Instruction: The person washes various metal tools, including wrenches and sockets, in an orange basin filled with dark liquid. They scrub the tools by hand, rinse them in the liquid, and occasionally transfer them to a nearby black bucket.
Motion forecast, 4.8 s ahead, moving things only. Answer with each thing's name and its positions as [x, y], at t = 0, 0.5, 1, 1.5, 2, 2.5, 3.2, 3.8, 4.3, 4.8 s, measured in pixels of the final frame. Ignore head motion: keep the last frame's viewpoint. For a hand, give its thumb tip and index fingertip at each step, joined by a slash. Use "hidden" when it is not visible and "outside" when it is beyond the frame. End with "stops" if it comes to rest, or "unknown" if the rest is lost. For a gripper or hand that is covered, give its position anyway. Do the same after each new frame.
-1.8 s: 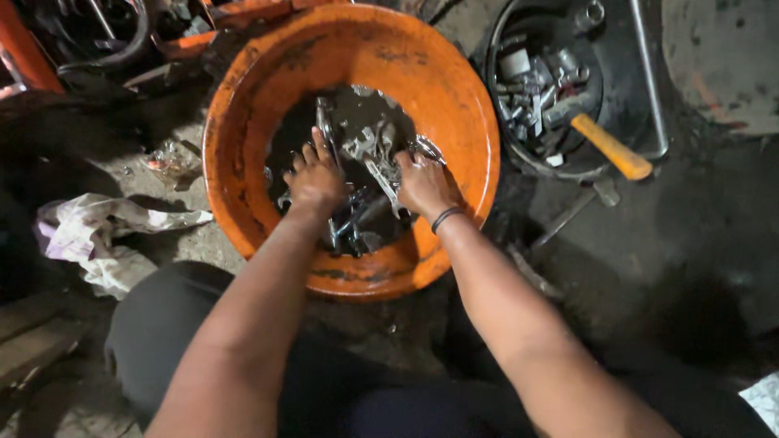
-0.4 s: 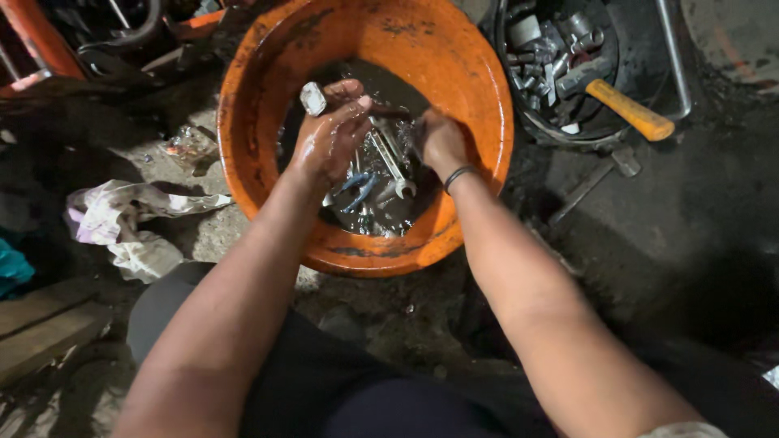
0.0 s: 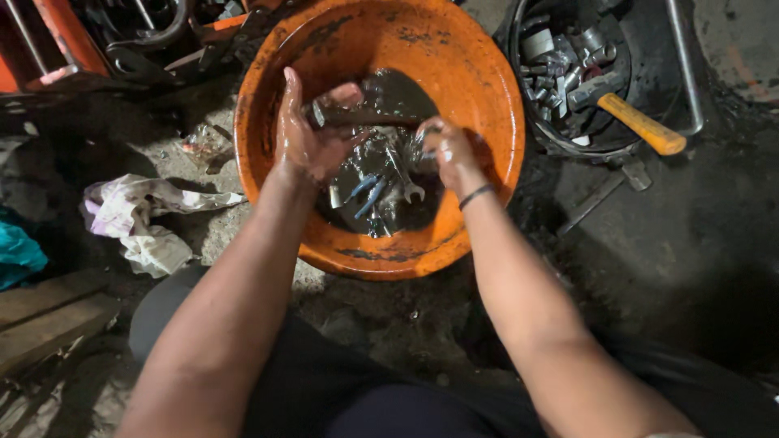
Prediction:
thick steel bar tool: [359, 118] [344, 77] [358, 112] [337, 130] [328, 126] [342, 157] [377, 143] [360, 106] [323, 110] [311, 109]
wet grey scrubbing rag: [424, 146] [351, 75] [384, 84] [369, 124] [354, 130] [352, 155] [447, 122] [436, 119] [405, 142] [408, 117]
left hand: [281, 68]/[347, 79] [316, 23]/[373, 57] [344, 43]/[367, 54] [326, 116]/[337, 88] [317, 111]/[324, 88] [341, 166]/[337, 173] [321, 174]/[321, 167] [378, 131]/[365, 138] [339, 104]/[331, 80] [335, 71]/[326, 65]
right hand: [427, 142]/[421, 124] [361, 87]/[351, 47] [384, 93]/[380, 68] [365, 137]/[355, 117] [360, 136]/[343, 114] [363, 147]/[350, 143] [443, 103]/[446, 99] [438, 93]/[442, 88] [406, 133]/[406, 126] [410, 104]/[391, 87]

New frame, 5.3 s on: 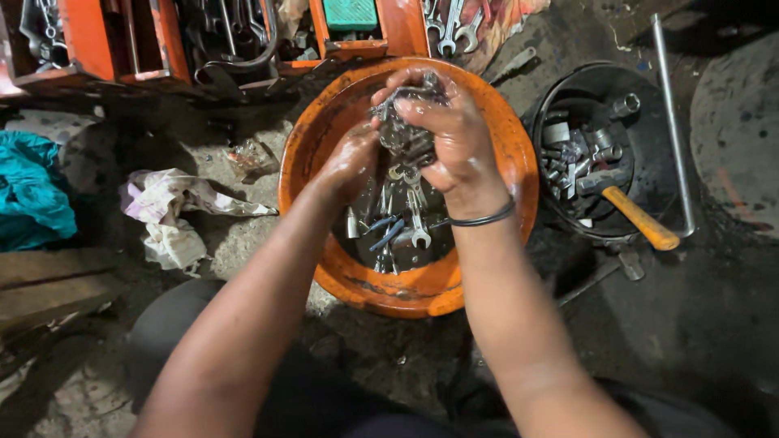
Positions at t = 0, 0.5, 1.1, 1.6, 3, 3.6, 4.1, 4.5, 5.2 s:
thick steel bar tool: [372, 176] [373, 161] [393, 132] [399, 92] hidden hidden hidden hidden hidden
wet grey scrubbing rag: [404, 122] [400, 68] [423, 165] [428, 176] [430, 154] [430, 230] [430, 217] [437, 201] [465, 175]
long thin screwdriver: hidden hidden hidden hidden hidden [396, 150] [392, 211] [410, 198] [433, 206]
open-ended steel wrench: hidden hidden hidden hidden [379, 150] [376, 148] hidden hidden [369, 178]
left hand: [383, 122]/[400, 123] [401, 119]/[406, 124] [398, 165]/[392, 146] [411, 125]/[392, 112] [394, 197]/[375, 157] [374, 173]/[374, 165] [395, 197]/[396, 179] [409, 210]/[413, 203] [419, 214]/[421, 216]
right hand: [402, 106]/[402, 85] [393, 46]/[392, 37] [423, 168]/[418, 152] [406, 169]/[409, 170] [437, 110]/[443, 103] [426, 230]/[434, 212] [436, 217]/[435, 207] [421, 205]/[421, 195] [461, 165]/[465, 167]

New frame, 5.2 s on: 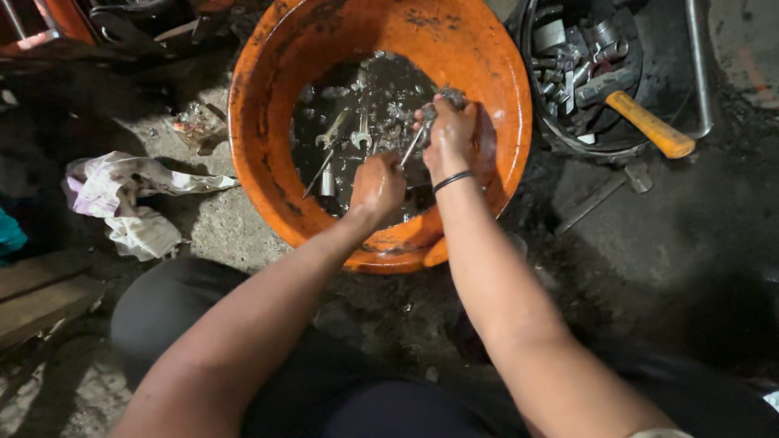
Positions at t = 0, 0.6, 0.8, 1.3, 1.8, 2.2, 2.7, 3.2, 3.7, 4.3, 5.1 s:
wet grey scrubbing rag: [441, 109] [441, 98] [456, 103] [414, 150] [400, 152] [368, 135] [411, 129] [402, 138] [361, 147] [438, 82] [389, 129]
long thin screwdriver: [410, 150] [408, 152] [409, 160] [383, 116] [376, 117] [381, 111] [365, 128] [360, 141] [380, 117] [386, 132] [372, 5]
left hand: [395, 162]/[398, 163] [400, 165]/[407, 179] [395, 173]/[402, 186] [374, 158]/[383, 137] [368, 128]/[377, 101] [360, 132]/[374, 135] [355, 159]/[361, 151] [345, 143]/[355, 147] [346, 123]/[358, 148] [356, 171]/[348, 170] [372, 73]/[383, 59]
right hand: [435, 98]/[440, 99] [445, 73]/[439, 84] [455, 81]/[453, 87] [422, 156]/[425, 135] [407, 149]/[404, 136] [359, 132]/[365, 134] [409, 144]/[416, 112] [400, 149]/[409, 121] [366, 132]/[366, 124] [446, 65]/[443, 64] [358, 107]/[359, 86]

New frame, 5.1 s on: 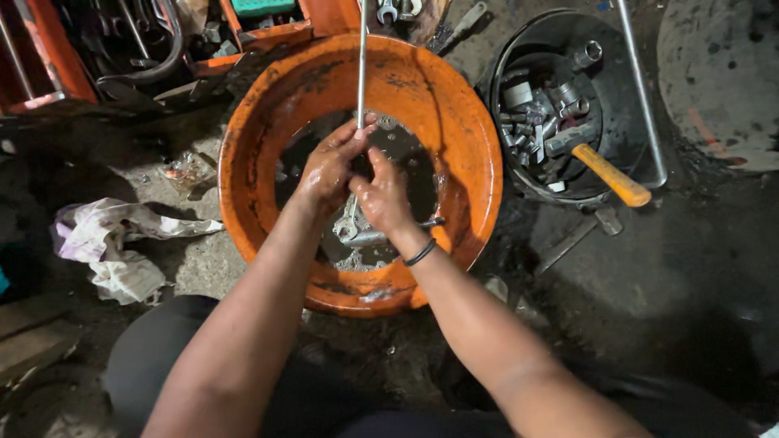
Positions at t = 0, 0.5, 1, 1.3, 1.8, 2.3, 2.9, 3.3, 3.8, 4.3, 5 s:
wet grey scrubbing rag: [387, 183] [387, 183] [387, 183] [387, 183] [417, 198] [441, 169] [416, 181] [381, 165] [407, 167] [404, 192] [346, 191]
long thin screwdriver: [362, 79] outside outside hidden hidden hidden hidden hidden hidden hidden hidden
grey-handled socket driver: [383, 234] [383, 234] [383, 234] [383, 234] [383, 234] [400, 224] [355, 196] [368, 201] [374, 208] [340, 167] [330, 181]
left hand: [362, 135]/[372, 122] [365, 210]/[327, 146] [361, 208]/[329, 148] [362, 205]/[330, 147] [363, 212]/[366, 192] [379, 243]/[375, 222] [368, 219]/[361, 194] [381, 228]/[361, 192] [375, 221]/[381, 210] [361, 198]/[353, 168] [330, 166]/[329, 163]
right hand: [349, 166]/[350, 147] [399, 11]/[413, 14] outside [377, 87]/[385, 93] [418, 213]/[419, 197] [437, 181]/[434, 169] [405, 202]/[409, 179] [374, 165]/[407, 139] [421, 142]/[412, 146] [411, 199]/[410, 178] [354, 211]/[355, 184]

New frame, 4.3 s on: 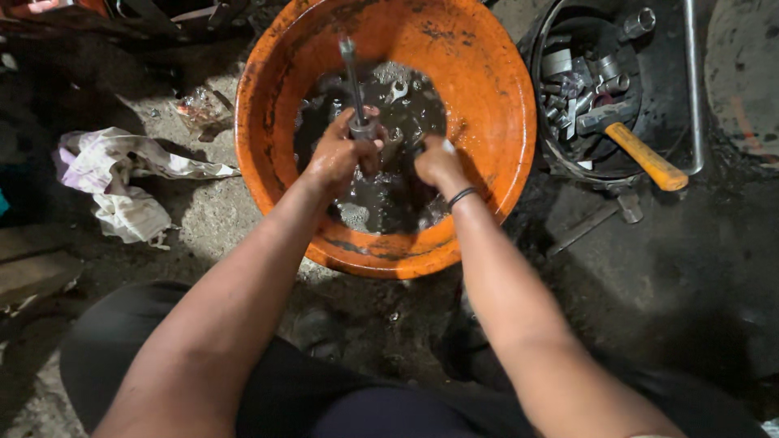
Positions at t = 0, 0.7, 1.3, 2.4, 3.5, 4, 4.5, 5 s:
wet grey scrubbing rag: [420, 148] [360, 140] [388, 175] [426, 119] [343, 96] [361, 92] [350, 73] [351, 112]
grey-handled socket driver: [359, 109] [346, 125] [337, 128] [331, 75] [335, 94] [340, 91] [343, 100] [306, 87]
left hand: [378, 145]/[372, 112] [348, 108]/[346, 104] [302, 80]/[310, 82] [341, 90]/[344, 73] [331, 91]/[334, 70] [324, 94]/[334, 100] [328, 98]/[337, 86] [298, 81]/[307, 75]
right hand: [427, 156]/[428, 133] [368, 161]/[372, 132] [372, 165]/[369, 156] [425, 129]/[437, 102] [347, 121]/[336, 81] [343, 107]/[353, 84] [339, 81]/[331, 60] [352, 110]/[356, 108]

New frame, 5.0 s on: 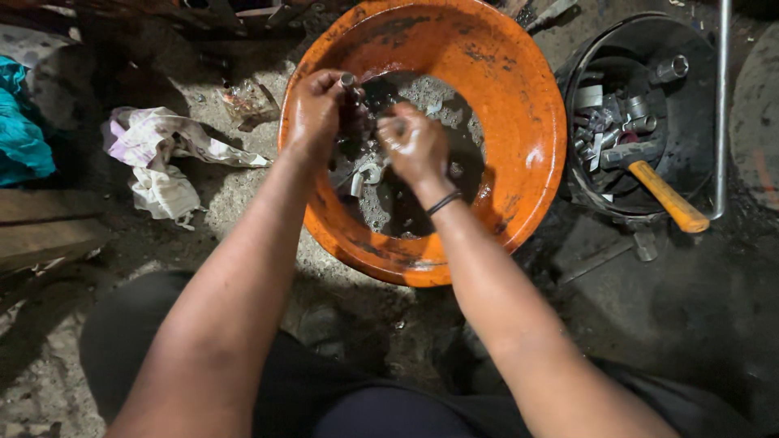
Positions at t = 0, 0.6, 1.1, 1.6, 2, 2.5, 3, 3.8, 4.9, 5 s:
wet grey scrubbing rag: [389, 122] [456, 151] [398, 82] [397, 72] [380, 41] [379, 52] [387, 59] [438, 158] [356, 58] [351, 58]
grey-handled socket driver: [349, 92] [370, 93] [380, 86] [376, 89] [362, 75] [364, 77] [369, 80] [358, 89] [357, 99] [357, 106]
left hand: [346, 86]/[355, 82] [366, 101]/[370, 74] [367, 92]/[380, 77] [369, 71]/[383, 78] [352, 68]/[368, 65] [369, 70]/[376, 66] [376, 71]/[383, 73] [357, 70]/[361, 77] [361, 91]/[374, 87] [369, 95]/[379, 99]
right hand: [391, 120]/[395, 118] [446, 160]/[462, 144] [413, 88]/[400, 73] [391, 53]/[394, 54] [367, 31]/[384, 47] [363, 60]/[382, 46] [370, 64]/[382, 48] [444, 165]/[457, 142] [355, 68]/[347, 50] [352, 63]/[339, 46]

